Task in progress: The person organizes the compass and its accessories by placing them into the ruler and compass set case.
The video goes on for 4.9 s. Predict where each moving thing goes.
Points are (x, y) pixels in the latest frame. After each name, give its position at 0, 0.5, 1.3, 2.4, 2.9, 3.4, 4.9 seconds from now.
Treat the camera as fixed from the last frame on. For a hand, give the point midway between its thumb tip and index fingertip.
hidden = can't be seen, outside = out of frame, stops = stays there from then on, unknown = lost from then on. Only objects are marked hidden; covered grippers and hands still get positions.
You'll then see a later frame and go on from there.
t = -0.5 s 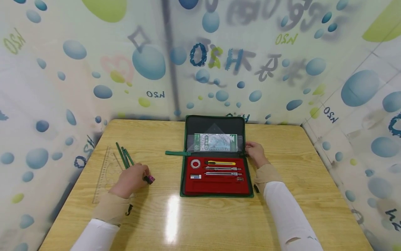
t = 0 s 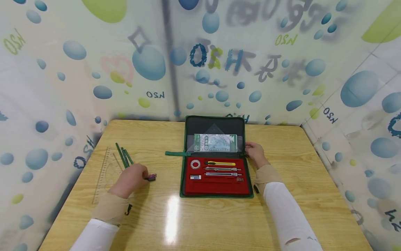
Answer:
small dark lead case: (150, 178) (154, 174) (193, 177) (209, 179) stops
left hand: (144, 181) (149, 178) (187, 179) (203, 180) (203, 180) (203, 179) (187, 173)

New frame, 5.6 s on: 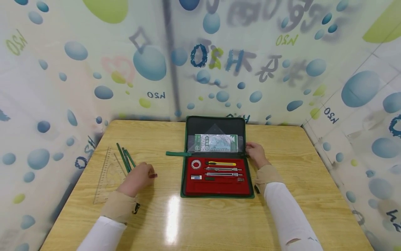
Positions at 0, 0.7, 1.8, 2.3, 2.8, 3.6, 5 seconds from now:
pink pencil sharpener: (154, 176) (155, 176) (175, 170) (185, 171) (200, 174) (219, 177) (219, 179)
left hand: (151, 177) (153, 178) (170, 173) (181, 174) (197, 177) (216, 180) (215, 179)

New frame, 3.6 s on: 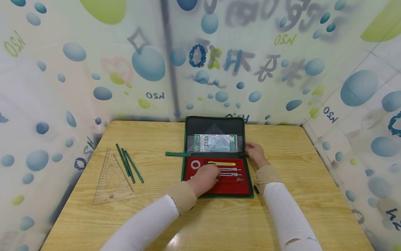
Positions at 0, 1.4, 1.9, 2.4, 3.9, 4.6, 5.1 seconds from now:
left hand: (215, 181) (215, 179) (216, 179) (214, 180) (116, 161) (118, 165) (119, 164)

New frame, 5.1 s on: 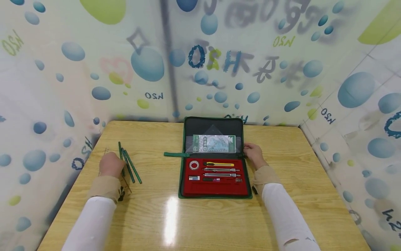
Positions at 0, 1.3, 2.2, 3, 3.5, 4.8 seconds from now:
green pencil: (122, 158) (157, 144) (213, 174) (217, 184) stops
left hand: (117, 164) (149, 155) (192, 177) (204, 184) stops

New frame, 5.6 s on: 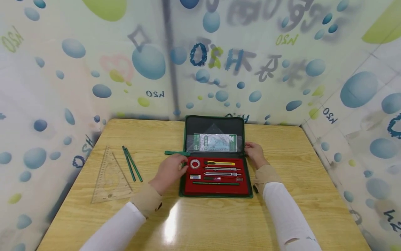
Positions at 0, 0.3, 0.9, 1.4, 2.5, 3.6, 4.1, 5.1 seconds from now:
teal green pencil: (128, 164) (128, 164) (129, 164) (129, 163) (137, 149) (183, 158) (202, 171) (217, 186)
left hand: (183, 166) (152, 155) (124, 168) (124, 168) (130, 161) (172, 166) (187, 176) (203, 188)

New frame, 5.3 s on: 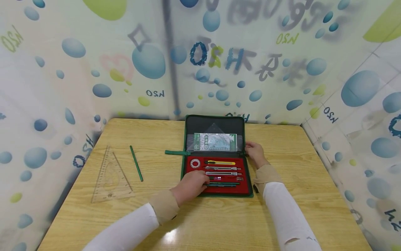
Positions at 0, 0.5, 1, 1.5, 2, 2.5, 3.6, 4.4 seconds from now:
green pencil: (137, 163) (137, 163) (137, 163) (137, 163) (137, 163) (137, 163) (136, 163) (144, 152)
left hand: (205, 187) (207, 186) (208, 186) (207, 186) (205, 183) (166, 159) (133, 168) (137, 161)

